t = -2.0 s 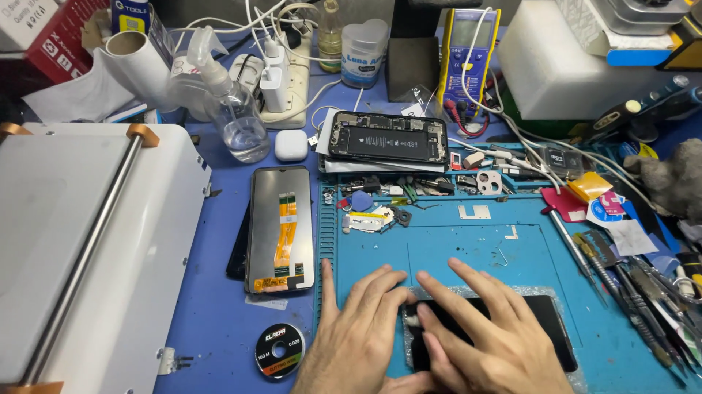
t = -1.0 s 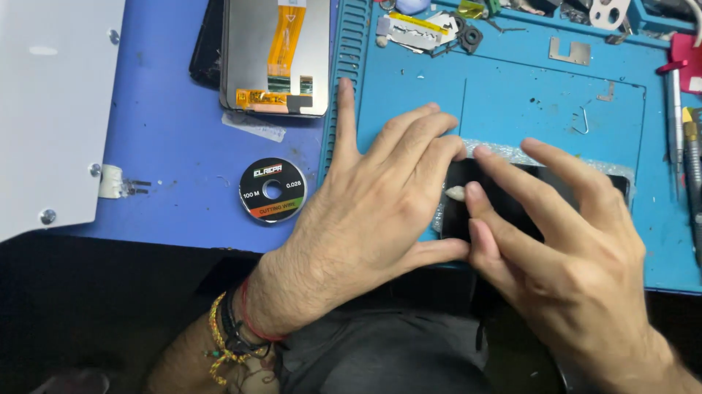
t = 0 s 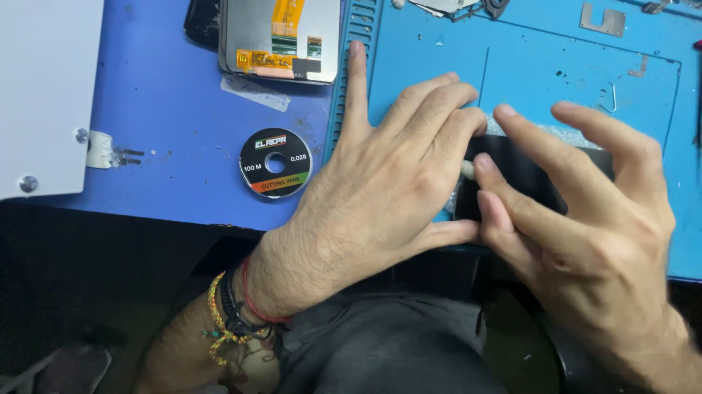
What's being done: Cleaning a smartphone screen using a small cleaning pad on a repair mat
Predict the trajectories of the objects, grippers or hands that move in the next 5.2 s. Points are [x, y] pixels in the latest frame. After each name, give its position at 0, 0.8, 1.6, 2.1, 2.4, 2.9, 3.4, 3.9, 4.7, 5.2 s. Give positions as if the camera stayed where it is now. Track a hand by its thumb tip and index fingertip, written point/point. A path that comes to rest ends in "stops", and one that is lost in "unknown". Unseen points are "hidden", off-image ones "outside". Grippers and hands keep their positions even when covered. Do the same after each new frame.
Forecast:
small white cleaning pad: [468, 169] hidden [560, 164] [481, 171] [462, 159] [480, 167] [475, 164] [481, 160] [471, 154] [463, 157]
left hand: [482, 226]/[471, 118] [484, 230]/[470, 118] [498, 242]/[470, 123] [493, 240]/[467, 134] [496, 236]/[457, 132] [493, 238]/[459, 130] [502, 238]/[459, 131] [499, 234]/[465, 137] [491, 229]/[489, 134] [491, 239]/[469, 150]
right hand: [489, 185]/[481, 170] [483, 186]/[472, 166] [573, 168]/[560, 148] [505, 182]/[493, 163] [482, 223]/[473, 134] [479, 234]/[473, 157] [483, 225]/[471, 153] [482, 223]/[471, 160] [489, 215]/[477, 153] [486, 219]/[470, 162]

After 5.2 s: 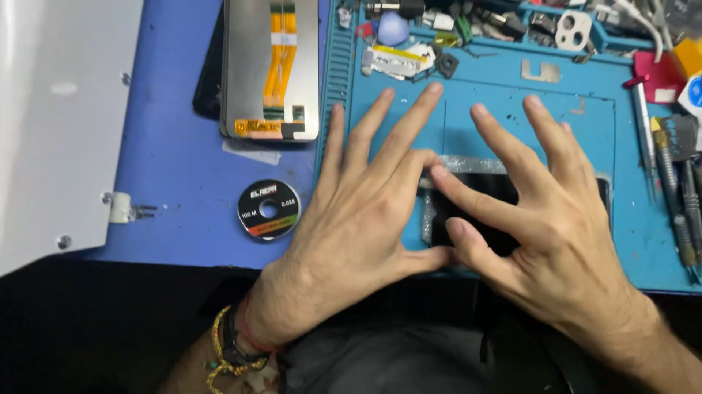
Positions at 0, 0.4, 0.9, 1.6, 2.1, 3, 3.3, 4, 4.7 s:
small white cleaning pad: [427, 184] [438, 195] [430, 177] [466, 183] [444, 183] hidden hidden [417, 164] [470, 190]
left hand: [461, 256]/[432, 177] [457, 247]/[429, 174] [460, 248]/[425, 169] [466, 259]/[424, 168] [466, 258]/[422, 165] [470, 246]/[418, 161] [462, 248]/[419, 160] [484, 294]/[410, 78] [471, 272]/[436, 165]
right hand: [452, 239]/[433, 188] [453, 238]/[435, 191] [452, 194]/[442, 168] [481, 187]/[490, 174] [460, 177]/[456, 172] [445, 208]/[431, 169] [435, 237]/[423, 192] [423, 160]/[416, 143] [467, 184]/[484, 173]

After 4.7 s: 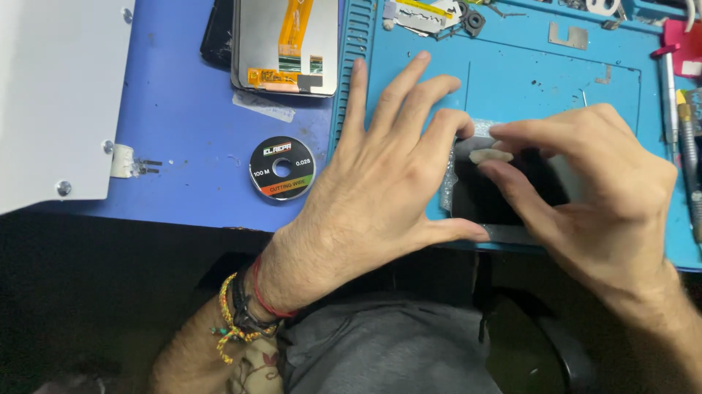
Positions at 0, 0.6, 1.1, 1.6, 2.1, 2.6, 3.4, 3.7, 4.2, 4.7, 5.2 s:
small white cleaning pad: [490, 156] [453, 145] [465, 148] [476, 151] [487, 154] [450, 159] [480, 143] [475, 141] [464, 145] [463, 147] [530, 127]
left hand: [487, 241]/[458, 128] [478, 237]/[437, 120] [479, 234]/[438, 129] [480, 236]/[438, 129] [482, 240]/[441, 134] stops
right hand: [488, 150]/[507, 138] [479, 129]/[456, 134] [465, 138]/[449, 139] [465, 143]/[453, 136] [499, 154]/[503, 127] [466, 164]/[460, 157] [499, 143]/[488, 129] [500, 141]/[496, 123] [487, 144]/[466, 137] [478, 140]/[468, 140] [532, 127]/[523, 122]

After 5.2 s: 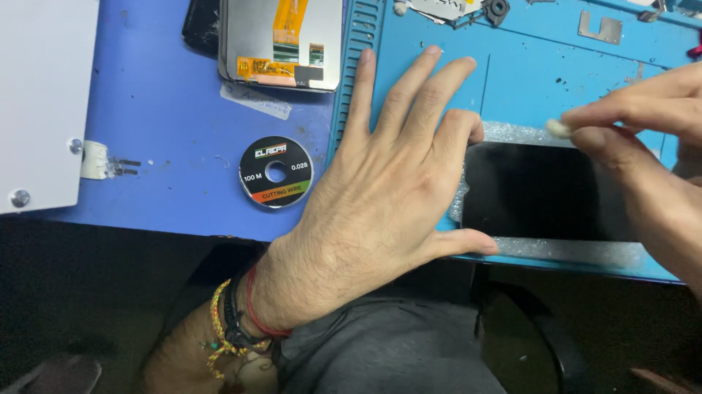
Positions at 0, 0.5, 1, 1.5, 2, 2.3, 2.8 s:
small white cleaning pad: [558, 129] [529, 144] [500, 159] [503, 148] [499, 150] [515, 144] [492, 224]
left hand: [495, 252]/[459, 138] [495, 256]/[460, 141] [497, 256]/[462, 139] [497, 254]/[462, 138] [495, 255]/[459, 138] [497, 257]/[458, 141] [484, 250]/[472, 146]
right hand: [560, 130]/[550, 124] [520, 177]/[504, 157] [525, 146]/[506, 151] [542, 157]/[513, 139] [522, 161]/[507, 147] [544, 136]/[532, 130] [529, 217]/[499, 214]

